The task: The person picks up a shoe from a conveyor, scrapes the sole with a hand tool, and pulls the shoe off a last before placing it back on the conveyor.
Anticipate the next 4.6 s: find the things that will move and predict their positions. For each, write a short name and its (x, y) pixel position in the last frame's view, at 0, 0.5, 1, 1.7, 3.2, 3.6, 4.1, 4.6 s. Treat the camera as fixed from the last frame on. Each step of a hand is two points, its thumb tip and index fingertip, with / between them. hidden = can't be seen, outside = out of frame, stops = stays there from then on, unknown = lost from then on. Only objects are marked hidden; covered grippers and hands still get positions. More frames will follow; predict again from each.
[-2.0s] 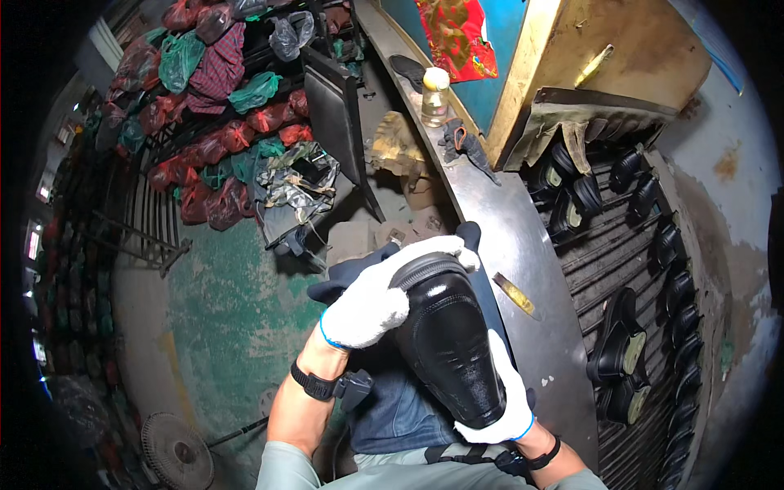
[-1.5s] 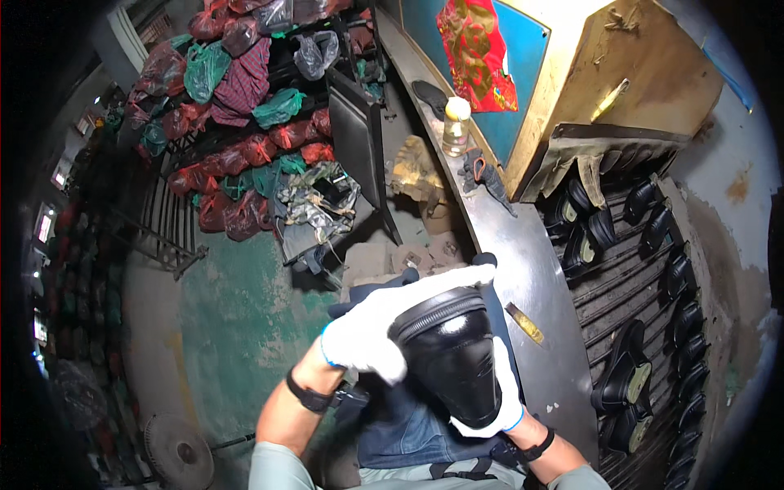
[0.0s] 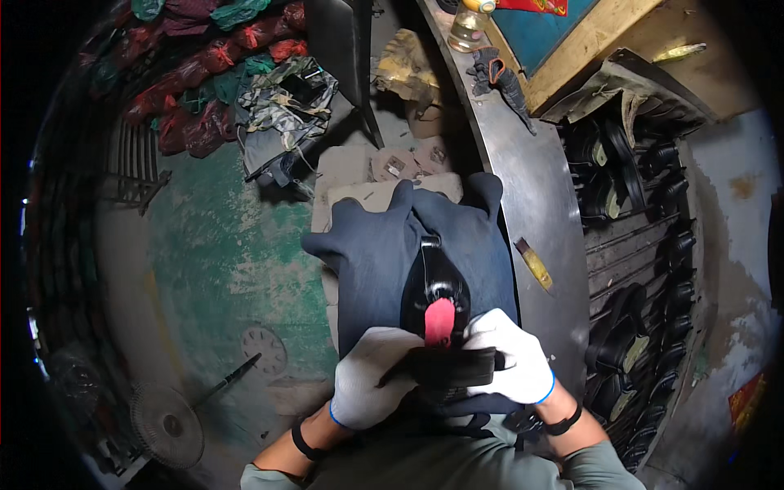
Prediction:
black leather shoe on a last: (435, 292) (436, 285) (440, 245) (425, 369) (428, 372) (478, 361) (631, 299) (631, 299)
black rubber sole: (448, 365) (440, 342) (435, 337) (395, 405) (385, 273) (412, 355) (606, 289) (606, 289)
black rubber sole: hidden hidden hidden hidden hidden (654, 219) (654, 219) (558, 338)
left hand: (416, 377)/(418, 344) (425, 336)/(397, 303) (443, 279)/(424, 248) (475, 451)/(365, 373) (424, 350)/(390, 264) (482, 287)/(472, 237) (505, 348)/(509, 312) (537, 340)/(523, 253)
right hand: (463, 387)/(461, 348) (465, 343)/(472, 298) (457, 293)/(461, 270) (432, 439)/(472, 396) (436, 448)/(462, 336) (501, 424)/(495, 329) (645, 282)/(665, 272) (527, 348)/(547, 318)

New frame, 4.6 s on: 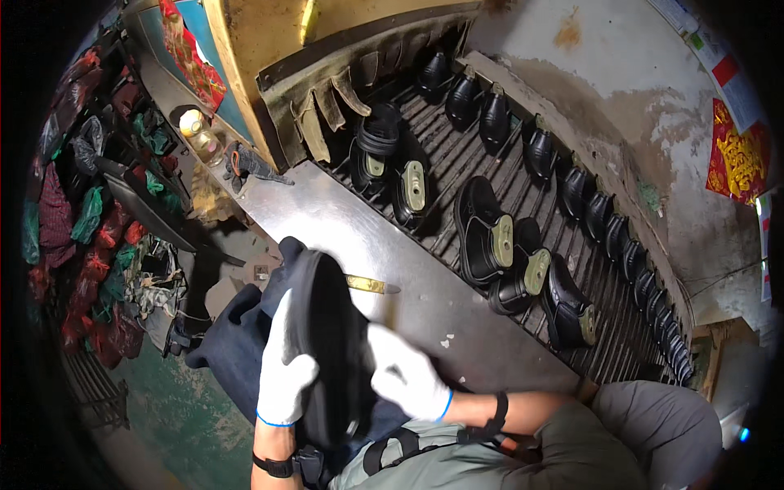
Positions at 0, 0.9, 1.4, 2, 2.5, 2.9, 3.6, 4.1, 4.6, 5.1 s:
black leather shoe on a last: (484, 233) (484, 226) (479, 227) (492, 251) stops
black leather shoe on a last: (410, 192) (410, 192) (410, 192) (424, 205) (431, 255) (280, 369) (273, 386) (227, 401) (270, 386) (281, 354)
black rubber sole: (325, 349) (287, 384) (269, 400) (263, 398) (255, 408) (220, 380) (182, 342) (158, 357) (265, 378) (286, 434)
left hand: (321, 358)/(291, 297) (264, 362)/(255, 338) (247, 376)/(240, 357) (221, 378)/(228, 333) (228, 366)/(241, 330) (172, 344)/(208, 296) (182, 373)/(209, 295) (164, 399)/(196, 307) (363, 429)/(370, 408) (372, 416)/(374, 392)
right hand: (375, 358)/(375, 322) (487, 284)/(478, 244) (478, 271)/(480, 239) (413, 200)/(428, 174) (506, 271)/(433, 227) (362, 435)/(347, 322) (351, 438)/(323, 358) (328, 434)/(294, 351) (273, 336)/(249, 296) (367, 445)/(326, 440)

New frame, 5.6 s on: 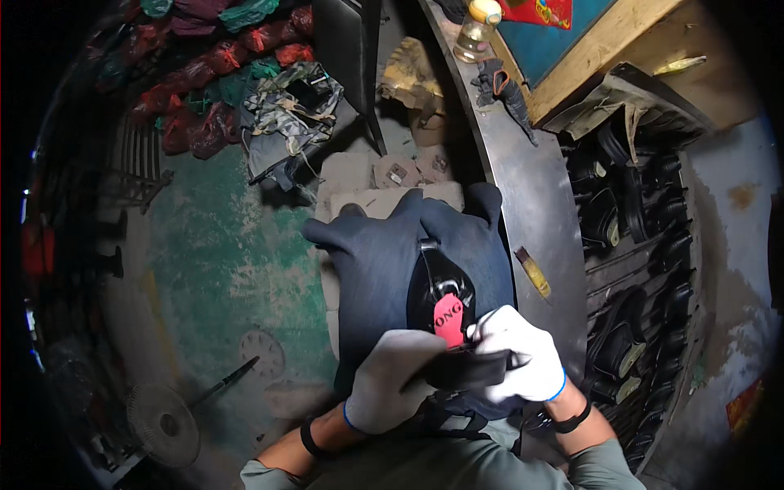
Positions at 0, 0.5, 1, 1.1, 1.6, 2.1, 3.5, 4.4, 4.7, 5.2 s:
black leather shoe on a last: (441, 298) (433, 275) (452, 337) (471, 349) (471, 358) (396, 388) (622, 326) stops
black rubber sole: (463, 369) (450, 329) (412, 415) (423, 413) (431, 358) (386, 326) (614, 303) hidden hidden hidden
black leather shoe on a last: hidden hidden (604, 228) (604, 228) (604, 228) (604, 228) (604, 228) (652, 325) (577, 334) (466, 365)
black rubber sole: hidden hidden (651, 233) (651, 233) (651, 233) (651, 233) (612, 260) (515, 395) (504, 390) (493, 387)
left hand: (438, 380)/(443, 346) (433, 325)/(401, 296) (482, 431)/(408, 385) (469, 442)/(450, 406) (429, 319)/(410, 278) (357, 340)/(330, 286) (515, 326)/(515, 279) (440, 292)/(454, 235) (466, 301)/(507, 221) (427, 349)/(484, 239)
right hand: (480, 405)/(475, 356) (470, 322)/(479, 281) (487, 427)/(504, 367) (526, 369)/(489, 349) (505, 367)/(466, 334) (415, 438)/(412, 374) (565, 294)/(583, 269) (658, 361)/(634, 288) (532, 423)/(574, 326) (460, 433)/(508, 357)

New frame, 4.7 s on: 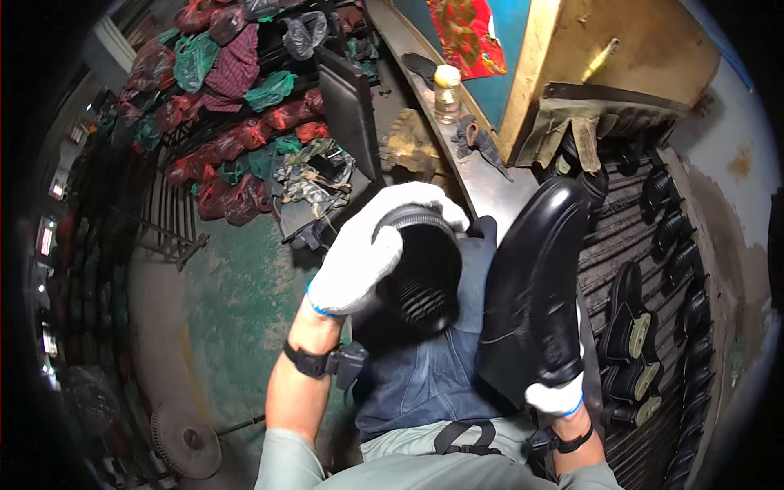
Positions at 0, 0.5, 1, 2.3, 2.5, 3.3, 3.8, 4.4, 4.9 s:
black leather shoe on a last: (535, 294) (449, 335) (445, 335) (440, 321) (424, 301) (420, 265) (425, 261) (459, 349) (413, 354)
black rubber sole: (419, 269) (401, 252) (408, 254) (430, 410) (414, 350) (418, 282) (422, 312) (419, 345) (443, 342)
left hand: (408, 244)/(440, 208) (390, 277)/(439, 230) (399, 287)/(445, 235) (457, 412)/(475, 394) (445, 412)/(450, 394) (422, 324)/(398, 297) (461, 351)/(400, 296) (372, 324)/(376, 294) (394, 339)/(437, 345)
right hand: (523, 393)/(550, 303) (462, 415)/(492, 336) (461, 414)/(489, 331) (514, 452)/(478, 434) (469, 396)/(440, 375) (458, 334)/(453, 294) (445, 350)/(460, 294) (502, 359)/(464, 346) (477, 343)/(466, 317)

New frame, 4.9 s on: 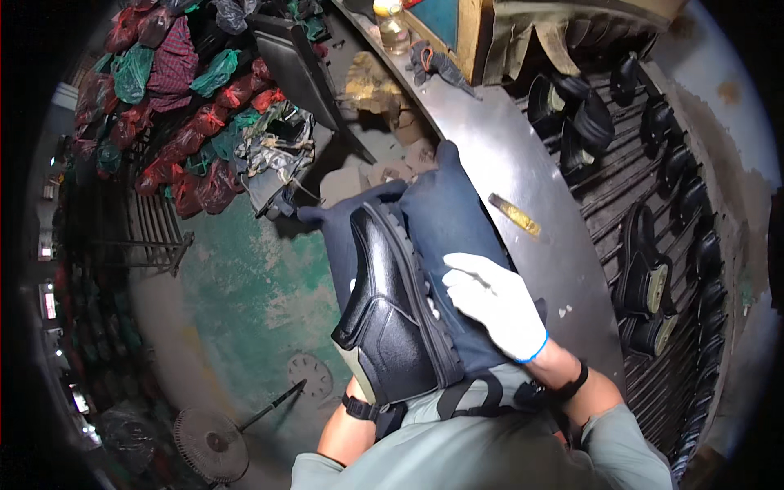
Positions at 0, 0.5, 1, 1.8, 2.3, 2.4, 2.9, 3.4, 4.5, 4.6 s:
black leather shoe on a last: (390, 312) (385, 306) (412, 308) (643, 314) stops
black rubber sole: (423, 294) (417, 280) (377, 248) (627, 216) (627, 216) (627, 216) hidden hidden hidden hidden
black leather shoe on a last: hidden hidden (590, 158) (590, 158) (590, 158) (590, 158) (610, 178) (551, 224) (402, 293) (399, 291)
black rubber sole: hidden hidden (604, 127) (604, 127) (500, 258) (463, 296) (411, 298) (406, 278) (362, 200) (359, 199)
left hand: (374, 296)/(422, 295) (380, 293)/(413, 286) (410, 285)/(378, 226) (462, 264)/(463, 243) (477, 276)/(470, 212) (454, 295)/(451, 245) (371, 249)/(368, 211) (354, 201)/(396, 166) (327, 234)/(402, 169) (323, 232)/(400, 168)
right hand: (462, 291)/(446, 260) (421, 308)/(423, 256) (422, 383)/(405, 269) (653, 210)/(665, 194) (514, 290)/(532, 249) (538, 245)/(570, 214) (618, 191)/(604, 177) (552, 313)/(542, 252) (449, 367)/(471, 283) (447, 365)/(469, 279)

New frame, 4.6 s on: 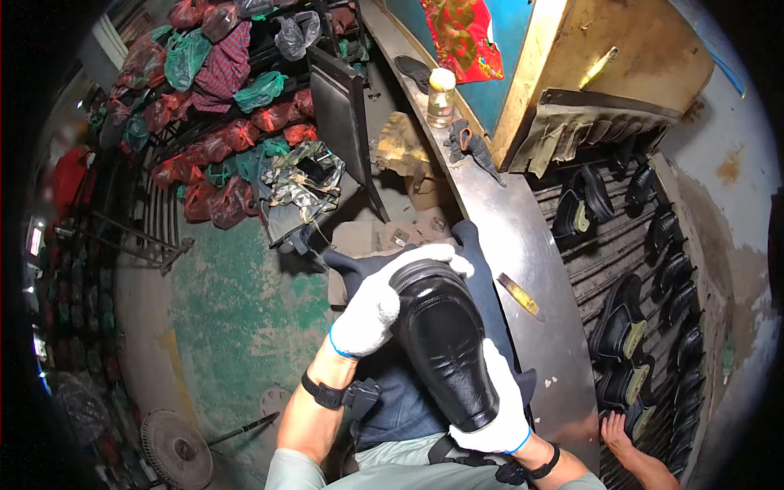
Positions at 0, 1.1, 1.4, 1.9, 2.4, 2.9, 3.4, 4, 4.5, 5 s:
black leather shoe on a last: (447, 352) (443, 329) (430, 308) (419, 269) (425, 271) (471, 351) (471, 344) (408, 364) (428, 360) (493, 376)
black rubber sole: (423, 272) (466, 427) (443, 365) (436, 314) (433, 325) (427, 334) (429, 344) (439, 340) (404, 297) (443, 372)
left hand: (394, 295)/(448, 248) (446, 399)/(475, 388) (446, 423)/(458, 403) (437, 343)/(414, 309) (455, 341)/(405, 308) (445, 430)/(468, 399) (417, 324)/(396, 290) (362, 334)/(396, 317) (404, 360)/(396, 325) (433, 288)/(450, 288)
right hand: (451, 420)/(484, 349) (518, 464)/(487, 443) (484, 403)/(456, 383) (459, 346)/(459, 308) (446, 346)/(459, 295) (512, 353)/(471, 345) (501, 379)/(466, 343) (450, 331)/(448, 277) (449, 436)/(459, 349) (529, 422)/(483, 350)

